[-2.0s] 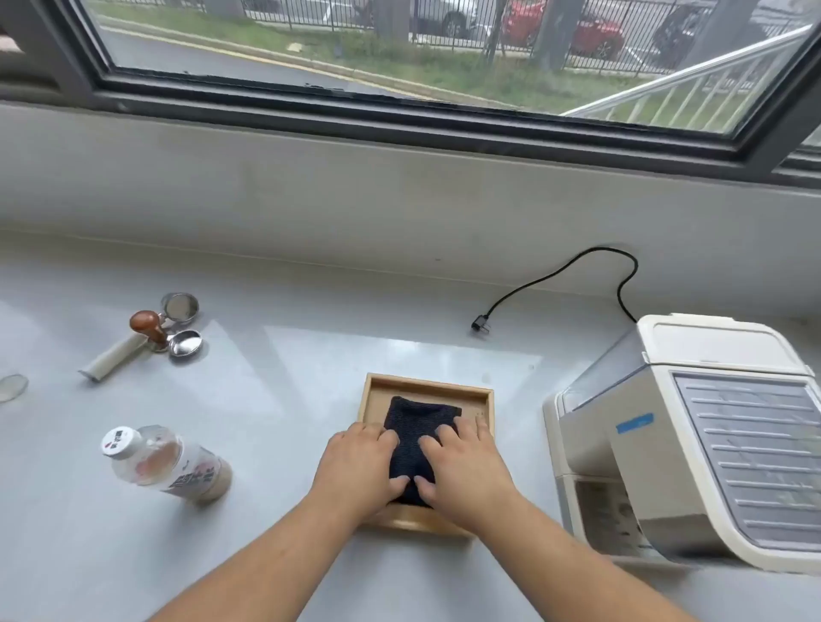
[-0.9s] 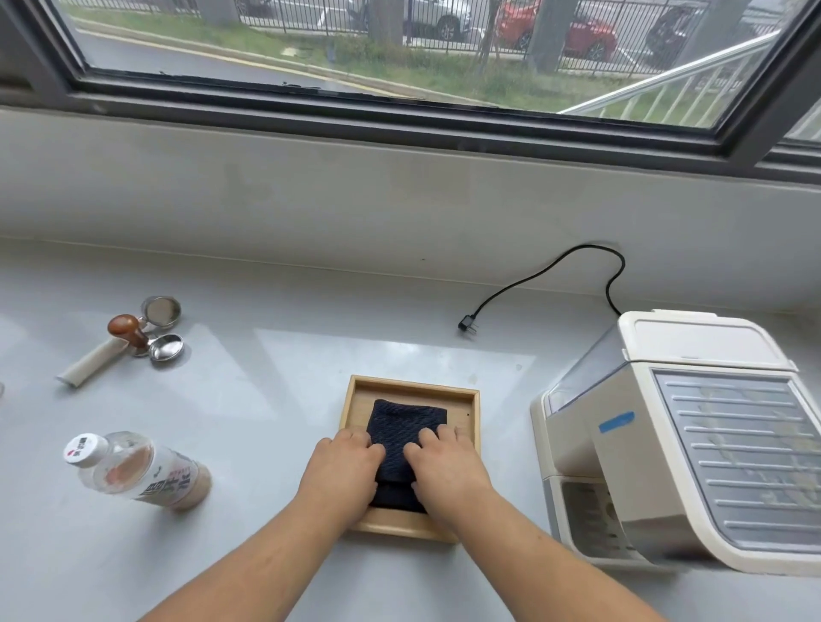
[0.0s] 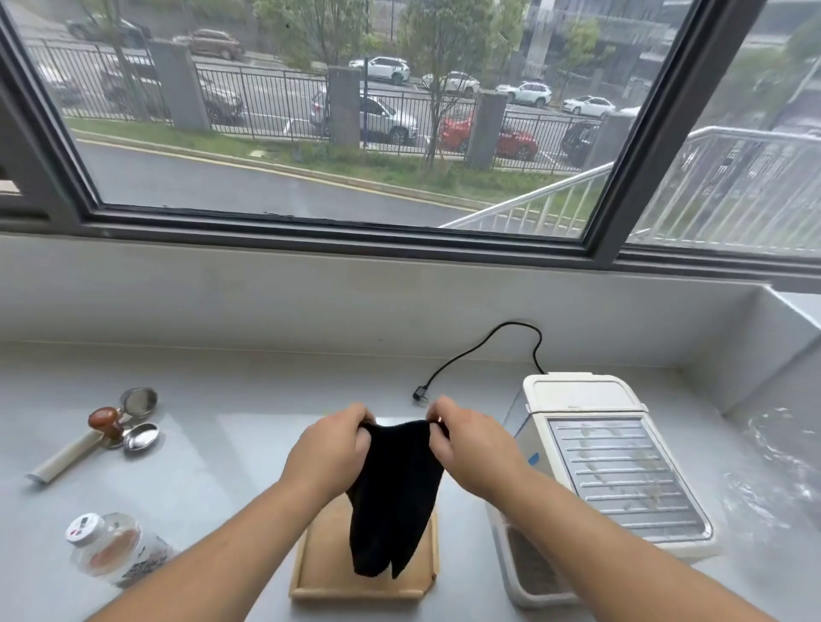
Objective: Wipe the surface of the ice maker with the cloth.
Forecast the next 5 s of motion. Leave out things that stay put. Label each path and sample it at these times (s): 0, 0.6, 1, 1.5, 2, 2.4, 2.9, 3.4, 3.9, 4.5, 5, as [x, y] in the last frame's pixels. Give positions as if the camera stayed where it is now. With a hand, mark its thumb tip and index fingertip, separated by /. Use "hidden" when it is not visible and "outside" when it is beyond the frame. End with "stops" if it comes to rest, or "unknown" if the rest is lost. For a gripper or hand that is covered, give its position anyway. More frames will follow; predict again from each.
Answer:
dark navy cloth: [394, 494] [488, 394] [574, 396] [621, 412] [592, 419] [625, 503] [648, 481] [566, 390] [585, 466] [645, 514] [597, 425]
left hand: [354, 429]/[370, 429] [481, 346]/[492, 332] [580, 402]/[574, 349] [610, 394]/[604, 381] [609, 400]/[575, 380] [630, 417]/[593, 388] [621, 409]/[585, 389] [609, 402]/[569, 391] [572, 381]/[571, 401] [616, 422]/[591, 416] [590, 428]/[572, 417]
right hand: [435, 423]/[432, 424] [510, 358]/[502, 353] [613, 355]/[585, 330] [664, 380]/[627, 351] [599, 419]/[580, 404] [636, 492]/[602, 461] [681, 485]/[652, 470] [587, 393]/[569, 374] [603, 477]/[586, 459] [670, 520]/[638, 496] [630, 413]/[607, 398]

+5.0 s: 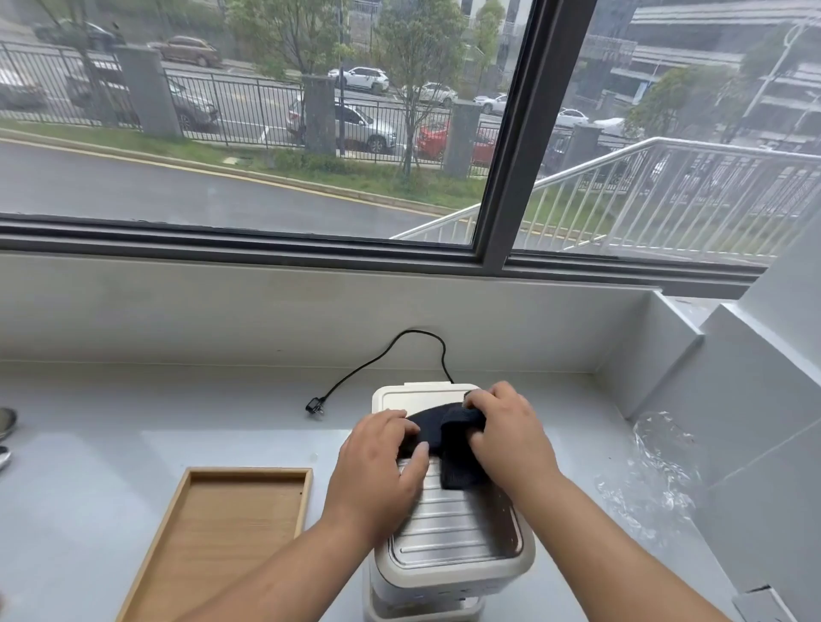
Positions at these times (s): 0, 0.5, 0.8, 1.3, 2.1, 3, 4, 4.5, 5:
dark navy cloth: [449, 440] [390, 402] [381, 417] [364, 449] [367, 489] outside outside [529, 551] [523, 564]
left hand: [421, 445]/[419, 432] [421, 440]/[394, 385] [373, 434]/[371, 421] [358, 466]/[365, 424] [350, 489]/[358, 478] outside/[382, 607] [495, 618]/[506, 614] outside [594, 519]/[592, 505]
right hand: [481, 428]/[464, 412] [399, 407]/[407, 400] [399, 427]/[399, 390] [399, 445]/[416, 410] [408, 447]/[419, 413] [413, 446]/[425, 413] outside/[494, 594] [532, 587]/[529, 574] [515, 539]/[507, 542]

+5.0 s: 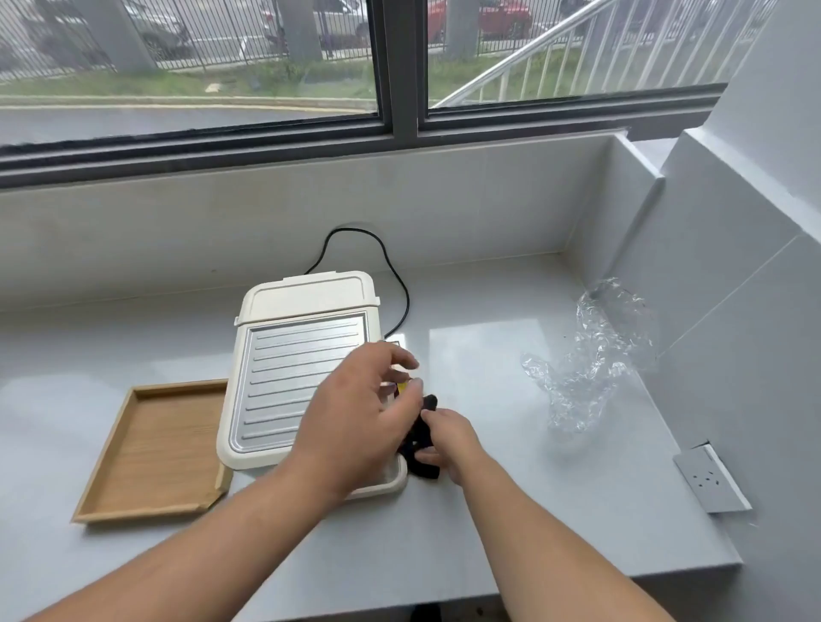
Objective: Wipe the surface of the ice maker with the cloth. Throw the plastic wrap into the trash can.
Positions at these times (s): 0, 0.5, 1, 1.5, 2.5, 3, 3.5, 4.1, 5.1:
dark navy cloth: [419, 439] [414, 404] [401, 339] [389, 302] [277, 349] [293, 343] stops
left hand: [414, 381]/[416, 368] [346, 335]/[318, 294] [346, 335]/[319, 293] [346, 335]/[319, 292] [255, 372]/[261, 337] [204, 316]/[223, 253] [166, 305]/[195, 209] [286, 310]/[297, 214] [567, 341]/[563, 259]
right hand: [422, 418]/[415, 422] [413, 379]/[412, 389] [395, 317]/[391, 320] [388, 296]/[386, 289] [236, 355]/[246, 343] [208, 313]/[251, 258] [178, 303]/[247, 208] [307, 313]/[376, 225] [609, 350]/[682, 289]

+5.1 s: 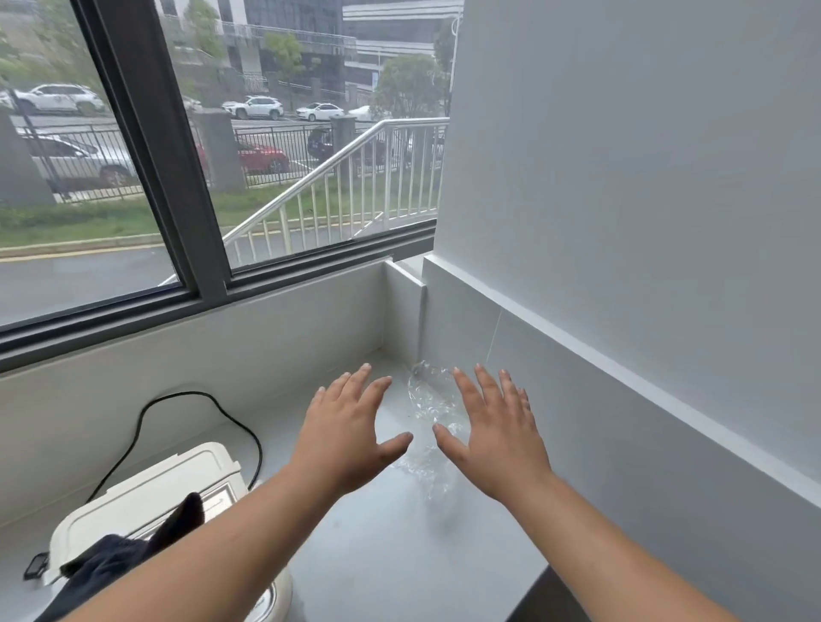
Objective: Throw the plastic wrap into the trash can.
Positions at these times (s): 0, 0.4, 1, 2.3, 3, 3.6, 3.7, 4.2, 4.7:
clear plastic wrap: [430, 423] [430, 423] [430, 423] [400, 363] [363, 384] [368, 434] [360, 456] [423, 585] [551, 527]
left hand: [411, 430]/[386, 371] [443, 417]/[417, 370] [444, 440]/[423, 407] [433, 440]/[427, 363] [338, 393]/[330, 385] [384, 564]/[342, 396] [393, 600]/[336, 413] outside/[448, 484] [535, 522]/[537, 497]
right hand: [439, 424]/[460, 367] [447, 424]/[463, 374] [433, 453]/[446, 403] [429, 395]/[418, 392] [359, 382]/[357, 363] [353, 414]/[335, 386] [338, 427]/[315, 409] [417, 505]/[375, 491] [523, 527]/[500, 492]

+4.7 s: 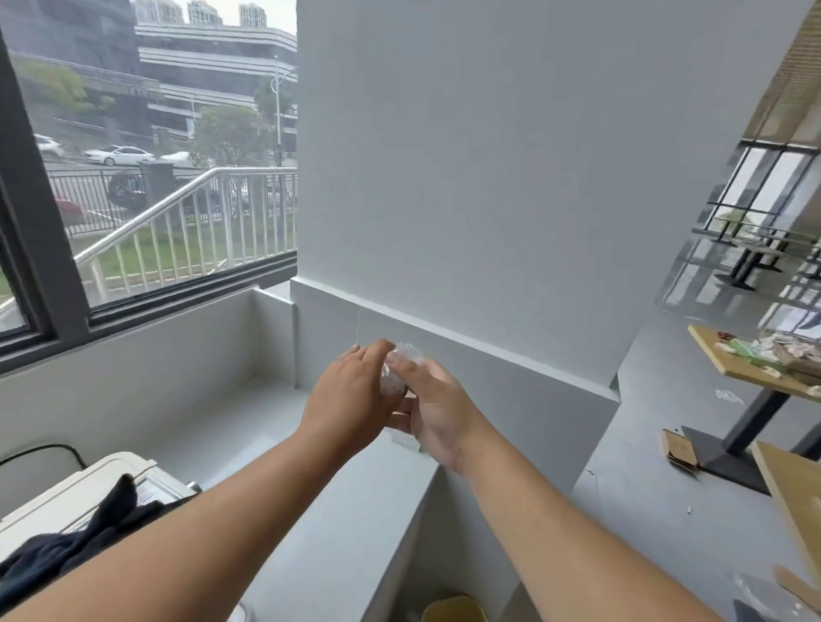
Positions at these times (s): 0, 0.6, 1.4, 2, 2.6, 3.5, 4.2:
clear plastic wrap: [399, 372] [499, 370] [474, 460] [467, 524] [453, 581] [453, 611] [461, 584]
left hand: [392, 377]/[391, 365] [506, 405]/[501, 346] [465, 479]/[445, 433] [433, 527]/[425, 484] [426, 533]/[416, 493] stops
right hand: [382, 359]/[371, 364] [482, 380]/[489, 349] [472, 466]/[477, 442] [472, 532]/[468, 508] [459, 587]/[458, 563] outside/[463, 589] [460, 569]/[468, 543]

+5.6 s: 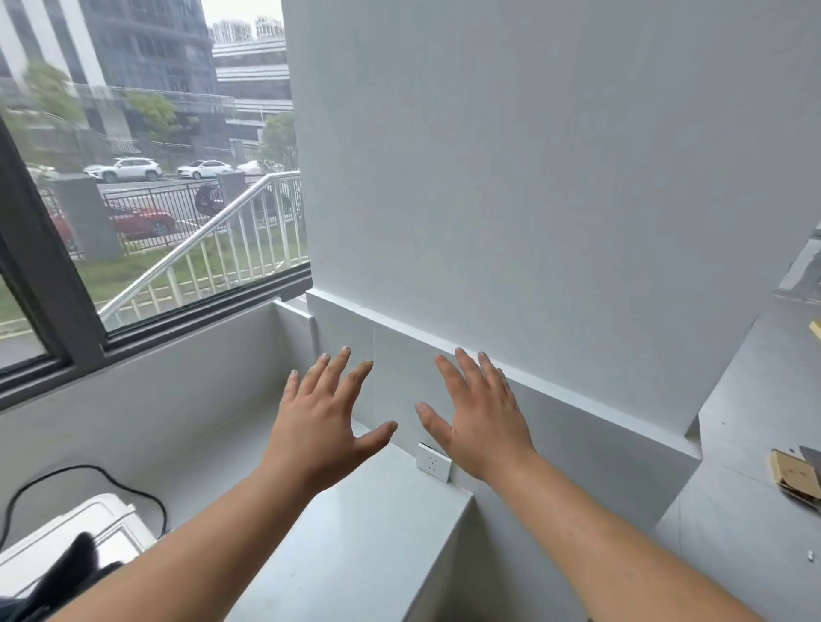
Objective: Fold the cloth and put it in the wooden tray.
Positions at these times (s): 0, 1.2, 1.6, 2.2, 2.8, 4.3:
dark navy cloth: [58, 583] [58, 583] [58, 583] [58, 583] outside outside
left hand: [392, 420]/[367, 357] [93, 453]/[67, 357] [5, 496]/outside outside outside outside
right hand: [424, 402]/[442, 353] [131, 423]/[178, 336] [57, 452]/[101, 361] outside [63, 586]/[16, 570] outside

